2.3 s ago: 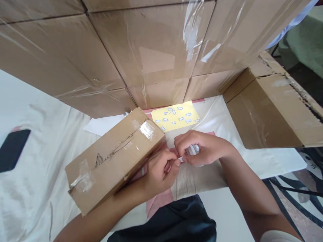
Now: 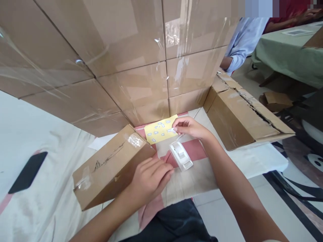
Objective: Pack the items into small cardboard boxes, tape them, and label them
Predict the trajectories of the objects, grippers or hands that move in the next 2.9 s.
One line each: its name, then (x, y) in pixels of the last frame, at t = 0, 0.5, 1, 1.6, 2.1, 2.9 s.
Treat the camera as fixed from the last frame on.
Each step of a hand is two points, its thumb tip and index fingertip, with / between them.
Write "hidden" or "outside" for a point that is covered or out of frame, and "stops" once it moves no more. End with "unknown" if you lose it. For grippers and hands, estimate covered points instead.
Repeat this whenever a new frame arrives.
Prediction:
small taped cardboard box: (112, 167) (112, 167) (112, 167) (112, 167) (119, 161) (110, 181)
small white label sticker: (174, 129) (180, 118) (196, 107) (192, 109) (182, 113) (152, 155)
right hand: (173, 130)/(173, 130) (181, 123)/(180, 122) (197, 109)/(196, 110) (194, 111)/(192, 111) (184, 116)/(181, 114) (157, 158)/(152, 152)

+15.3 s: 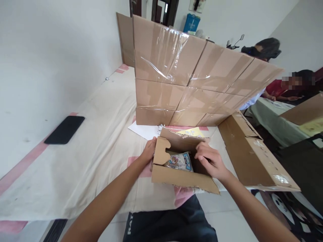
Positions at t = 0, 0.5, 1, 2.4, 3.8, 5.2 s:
small cardboard box with torn flaps: (182, 163) (178, 157) (177, 150) stops
blue and white snack packet: (179, 162) (175, 155) (174, 154) hidden (166, 154) hidden
right hand: (198, 156)/(196, 163) (201, 143)/(205, 132) (196, 157)/(207, 143) (217, 159)/(214, 165) (211, 155)/(219, 164) (216, 166)/(217, 176)

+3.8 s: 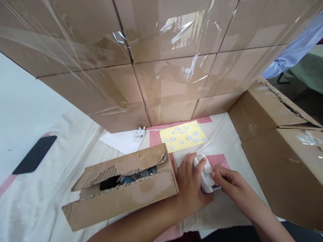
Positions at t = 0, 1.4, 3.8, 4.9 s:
white tape dispenser: (204, 173) (208, 179) (211, 188) (211, 188)
right hand: (208, 171)/(225, 186) (218, 191)/(222, 207) (218, 193)/(226, 214) (212, 193)/(213, 207)

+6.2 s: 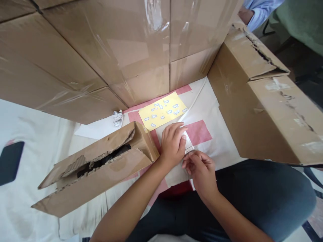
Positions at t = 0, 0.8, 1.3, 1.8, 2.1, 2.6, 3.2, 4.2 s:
small cardboard box with torn flaps: (98, 169) (98, 169) (98, 169) (98, 169) (97, 176) (105, 166) (103, 167) (105, 162)
strip of clear tape: (188, 154) (180, 181) outside outside (65, 187) (80, 168) (80, 169) (87, 164)
left hand: (185, 136)/(190, 130) (174, 175)/(189, 168) outside outside outside (44, 191)/(47, 188) (34, 187)/(37, 188) (57, 181)/(45, 175)
right hand: (189, 152)/(190, 163) (184, 191)/(202, 211) outside (133, 216)/(133, 213) (112, 171)/(105, 146) (113, 171)/(109, 147) stops

